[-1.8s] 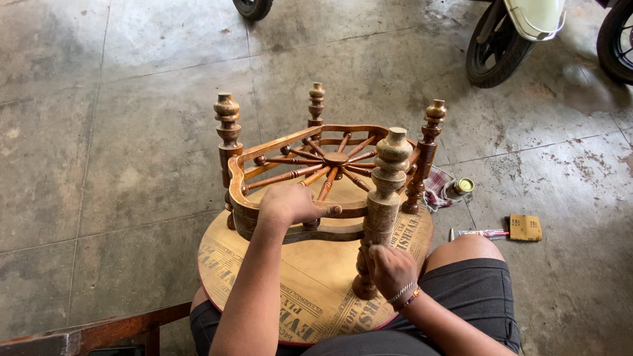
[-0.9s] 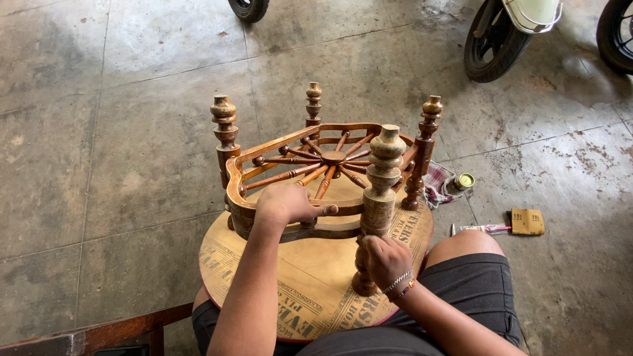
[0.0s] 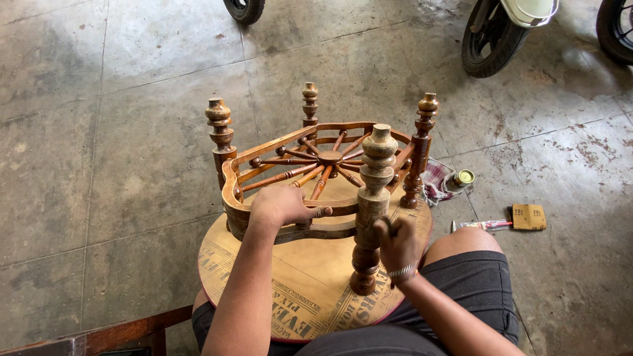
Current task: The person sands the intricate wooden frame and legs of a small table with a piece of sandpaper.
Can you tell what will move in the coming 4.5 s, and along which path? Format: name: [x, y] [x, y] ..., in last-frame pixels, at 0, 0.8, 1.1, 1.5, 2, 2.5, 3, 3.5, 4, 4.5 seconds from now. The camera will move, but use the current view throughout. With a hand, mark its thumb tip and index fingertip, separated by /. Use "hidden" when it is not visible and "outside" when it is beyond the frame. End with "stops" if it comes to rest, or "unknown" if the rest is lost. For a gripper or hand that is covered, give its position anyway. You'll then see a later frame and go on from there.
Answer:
small wooden table with turned legs: [321, 202] [329, 199] [338, 197] [344, 192] [349, 193] [355, 194] [361, 199] [364, 201] [340, 210] [320, 214]
small dark piece of sandpaper: [384, 225] [390, 223] [394, 222] [397, 220] [394, 225] [390, 228] [391, 219] [391, 225] [392, 250] [369, 262]
left hand: [330, 214]/[298, 216] [335, 215]/[297, 216] [340, 212]/[301, 211] [341, 214]/[303, 210] [344, 214]/[306, 210] [346, 217]/[307, 216] [336, 222]/[304, 218] [343, 225]/[309, 221] [344, 224]/[305, 222] [337, 224]/[300, 222]
right hand: [377, 223]/[395, 226] [390, 222]/[377, 224] [387, 232]/[379, 220] [393, 225]/[391, 213] [389, 228]/[383, 227] [383, 229]/[378, 233] [387, 220]/[383, 215] [388, 224]/[381, 217] [390, 249]/[384, 243] [368, 269]/[363, 262]

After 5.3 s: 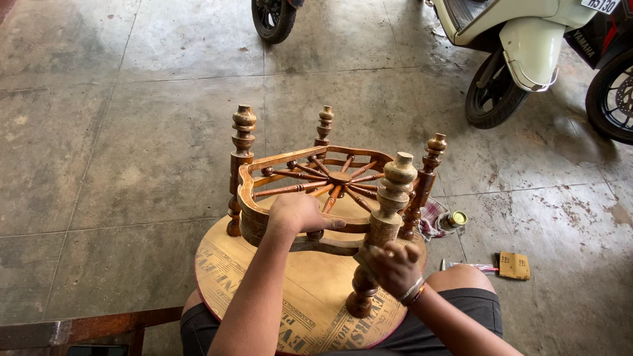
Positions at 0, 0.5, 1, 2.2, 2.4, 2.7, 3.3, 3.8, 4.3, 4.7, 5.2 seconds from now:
small wooden table with turned legs: [325, 220] [327, 222] [331, 220] [345, 220] [354, 209] [348, 213] [352, 219] [350, 216] [334, 223] [337, 225] [352, 232]
small dark piece of sandpaper: [362, 257] [357, 259] [356, 271] [400, 259] [388, 257] [382, 262] [386, 262] [413, 231] [429, 225] [429, 215] [456, 234]
left hand: [344, 228]/[308, 229] [344, 229]/[309, 224] [347, 227]/[311, 222] [347, 222]/[316, 212] [348, 255]/[327, 264] [382, 305]/[358, 266] [388, 286]/[374, 266] [369, 285]/[357, 267] [326, 293]/[316, 276] [310, 277]/[294, 261] [299, 270]/[291, 256]
right hand: [364, 260]/[362, 250] [361, 268]/[354, 251] [362, 282]/[353, 263] [401, 256]/[391, 253] [380, 257]/[372, 264] [372, 267]/[364, 271] [377, 269]/[370, 251] [413, 232]/[406, 236] [425, 217]/[415, 224] [433, 213]/[420, 219] [460, 234]/[446, 237]

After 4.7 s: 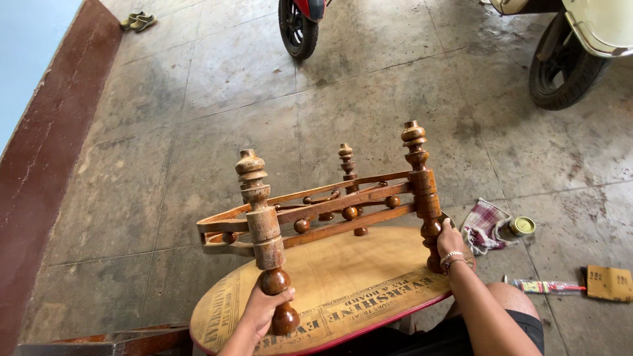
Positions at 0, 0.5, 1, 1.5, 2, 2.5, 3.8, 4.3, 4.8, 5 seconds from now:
small wooden table with turned legs: [331, 237] [346, 245] [345, 248] [342, 249] [344, 247] [346, 250] [340, 253] stops
small dark piece of sandpaper: [445, 220] [471, 242] [474, 244] [467, 247] [464, 251] [465, 255] [459, 250] [457, 249] [461, 254] [475, 248]
left hand: [292, 295]/[281, 278] [285, 287]/[281, 272] [284, 285]/[280, 269] [281, 287]/[278, 270] [282, 290]/[276, 277] [286, 290]/[276, 273] [292, 286]/[287, 278] [293, 289]/[290, 278] [268, 271]/[279, 269] [273, 278]/[283, 273]
right hand: [448, 217]/[435, 224] [475, 243]/[462, 246] [477, 244]/[464, 249] [474, 246]/[457, 247] [470, 251]/[451, 260] [469, 253]/[452, 260] [464, 248]/[447, 258] [463, 246]/[445, 256] [465, 250]/[453, 263] [471, 244]/[477, 244]

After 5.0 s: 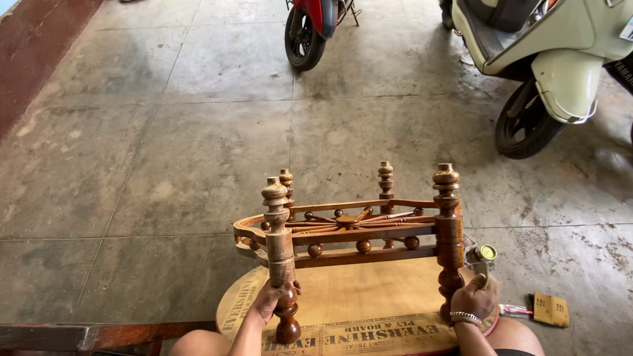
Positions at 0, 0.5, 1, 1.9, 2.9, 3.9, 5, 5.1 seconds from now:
small dark piece of sandpaper: [480, 271] [383, 219] [354, 236] [391, 229] hidden hidden hidden hidden
left hand: [290, 285]/[294, 281] [294, 296]/[298, 294] [293, 298]/[295, 295] [293, 295]/[297, 293] [292, 293]/[296, 290] [290, 292]/[294, 292] stops
right hand: [479, 268]/[479, 268] [377, 231]/[372, 220] [346, 241]/[348, 234] [363, 250]/[383, 230] [363, 255]/[392, 236] [347, 257]/[374, 225] [376, 252]/[411, 225] [365, 247]/[397, 233]

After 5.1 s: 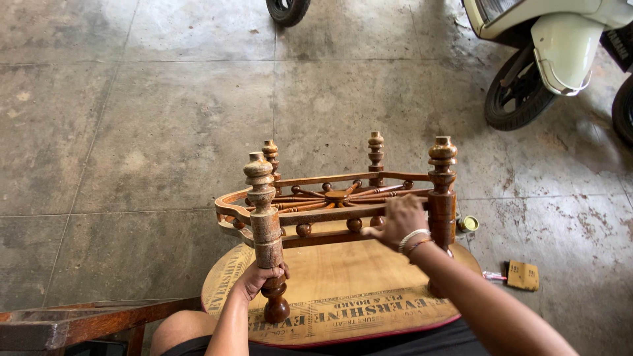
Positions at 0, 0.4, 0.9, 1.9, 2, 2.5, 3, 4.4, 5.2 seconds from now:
small wooden table with turned legs: [340, 241] [346, 241] [348, 243] [349, 242] stops
small dark piece of sandpaper: hidden [291, 212] [405, 209] hidden hidden hidden hidden [278, 208] [346, 279]
left hand: [280, 273]/[283, 271] [286, 273]/[287, 266] [285, 275]/[289, 273] [289, 266]/[292, 262] [291, 264]/[293, 260] [289, 264]/[290, 260] [285, 261]/[287, 259] [284, 275]/[287, 272] [338, 297]/[315, 284]
right hand: [362, 227]/[395, 213] [256, 258]/[285, 214] [404, 212]/[401, 201] [249, 238]/[288, 208] [244, 251]/[286, 217] [251, 231]/[296, 202] [248, 258]/[288, 219] [270, 214]/[285, 197] [355, 278]/[353, 270]

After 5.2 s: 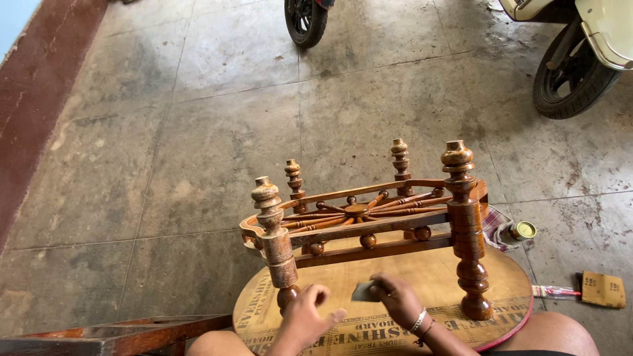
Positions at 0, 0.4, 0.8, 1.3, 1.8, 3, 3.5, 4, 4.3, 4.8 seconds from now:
small dark piece of sandpaper: [365, 292] [334, 259] [303, 226] hidden hidden [421, 215] [431, 214] [434, 218] stops
left hand: [347, 312]/[326, 298] [340, 285]/[350, 273] [335, 232]/[316, 233] [409, 241]/[377, 231] [362, 244]/[328, 223] [423, 228]/[420, 213] [431, 225]/[434, 217] [427, 225]/[422, 224] [424, 226]/[423, 226] [424, 221]/[431, 217]
right hand: [374, 291]/[372, 281] [409, 270]/[420, 252] [461, 231]/[479, 233] [457, 230]/[478, 229] [456, 231]/[480, 227] [454, 228]/[479, 222] [452, 228]/[478, 223] stops

